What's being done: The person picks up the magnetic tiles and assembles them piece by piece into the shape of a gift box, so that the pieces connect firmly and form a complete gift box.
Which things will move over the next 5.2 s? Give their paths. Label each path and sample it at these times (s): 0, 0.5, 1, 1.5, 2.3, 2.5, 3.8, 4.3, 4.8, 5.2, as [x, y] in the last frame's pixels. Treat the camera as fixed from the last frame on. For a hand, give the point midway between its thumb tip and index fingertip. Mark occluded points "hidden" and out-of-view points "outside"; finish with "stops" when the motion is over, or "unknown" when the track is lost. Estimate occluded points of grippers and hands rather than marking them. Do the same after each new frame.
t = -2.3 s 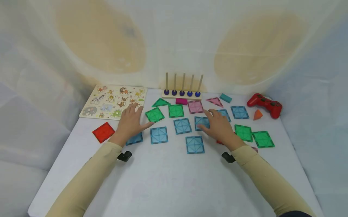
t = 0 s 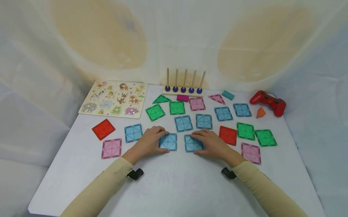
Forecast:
blue square magnetic tile: [169, 142] [172, 142] [173, 142] [173, 142] [179, 142] stops
blue square magnetic tile: [133, 133] [133, 133] [133, 133] [133, 133] [136, 131] [138, 132] [161, 141] stops
left hand: [170, 142] [173, 142] [174, 142] [170, 140] [139, 132] [141, 134] [166, 142] [165, 141] [163, 141] [160, 141]
right hand: [193, 145] [190, 144] [185, 144] [182, 143] [190, 144] [191, 143] [190, 143] [192, 143] [207, 141] [224, 135]

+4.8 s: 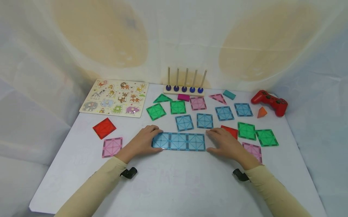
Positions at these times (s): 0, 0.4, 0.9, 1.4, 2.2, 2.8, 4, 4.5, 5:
red square magnetic tile: [231, 131] [227, 135] [224, 137] [218, 141] stops
right hand: [208, 141] [225, 135] [223, 138] [216, 142] [212, 144] [214, 144] [202, 127] [188, 123] [185, 125]

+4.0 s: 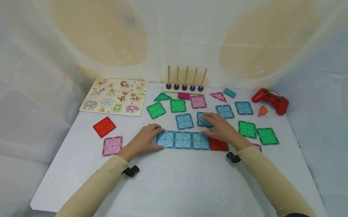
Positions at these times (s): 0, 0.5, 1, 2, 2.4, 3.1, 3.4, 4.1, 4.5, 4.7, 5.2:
blue square magnetic tile: [204, 120] [204, 120] [204, 120] [204, 120] [205, 118] [205, 119] [205, 119] [213, 123] [217, 129] [217, 137] [219, 154]
left hand: [165, 139] [165, 139] [165, 139] [165, 139] [164, 138] [176, 138] [179, 138] [177, 135] unknown
right hand: [202, 126] [188, 121] [185, 124] [194, 122] [203, 120] [204, 121] [205, 121] [212, 125] [216, 132] [217, 140] [218, 156]

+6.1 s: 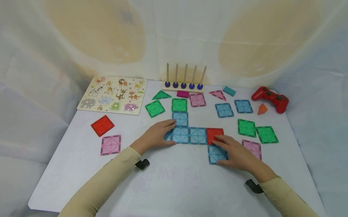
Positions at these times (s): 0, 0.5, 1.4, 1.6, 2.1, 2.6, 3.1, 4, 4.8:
blue square magnetic tile: [225, 110] [225, 110] [223, 110] [223, 111] [216, 115] [203, 118] [197, 120] stops
right hand: [215, 152] [213, 141] [223, 112] [222, 113] [214, 118] [201, 121] [195, 121] [186, 107] [182, 104]

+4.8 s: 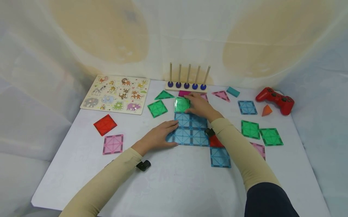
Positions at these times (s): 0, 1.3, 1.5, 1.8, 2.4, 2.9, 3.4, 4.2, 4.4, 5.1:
green square magnetic tile: [183, 104] [193, 106] [196, 115] [200, 129] [201, 147] [199, 151] [202, 154] stops
pink square magnetic tile: [204, 96] [204, 96] [204, 96] [204, 96] [204, 96] [204, 96] [204, 96] [204, 96] [204, 96] [198, 100]
right hand: [185, 104] [198, 102] [200, 110] [204, 124] [204, 141] [200, 152] [204, 155] [207, 126] [208, 112] [201, 102]

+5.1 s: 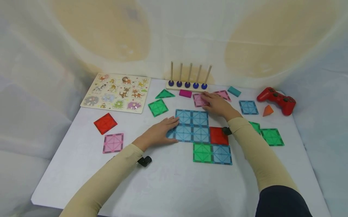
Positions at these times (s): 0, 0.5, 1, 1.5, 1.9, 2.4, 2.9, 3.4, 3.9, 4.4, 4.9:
blue square magnetic tile: [184, 133] [184, 133] [185, 131] [186, 125] stops
blue square magnetic tile: [201, 134] [201, 134] [202, 132] [203, 127] [203, 124] stops
blue square magnetic tile: [171, 134] [171, 134] [172, 131] [175, 127] stops
red square magnetic tile: [219, 136] [219, 136] [219, 133] [221, 129] stops
blue square magnetic tile: [184, 117] [184, 117] [185, 115] [186, 111] stops
blue square magnetic tile: [222, 155] [222, 155] [223, 151] [225, 147] [228, 141] [228, 141] [228, 141] [228, 141] [228, 141] hidden hidden
blue square magnetic tile: [200, 118] [200, 118] [201, 117] [202, 111] stops
green square magnetic tile: [202, 153] [202, 153] [204, 150] [207, 145] [202, 144] stops
pink square magnetic tile: [200, 100] [203, 102] [205, 104] [200, 126] [192, 142] [189, 144] stops
right hand: [202, 102] [204, 104] [206, 106] [201, 128] [195, 144] [191, 146] [189, 144] [187, 144] [194, 143] unknown

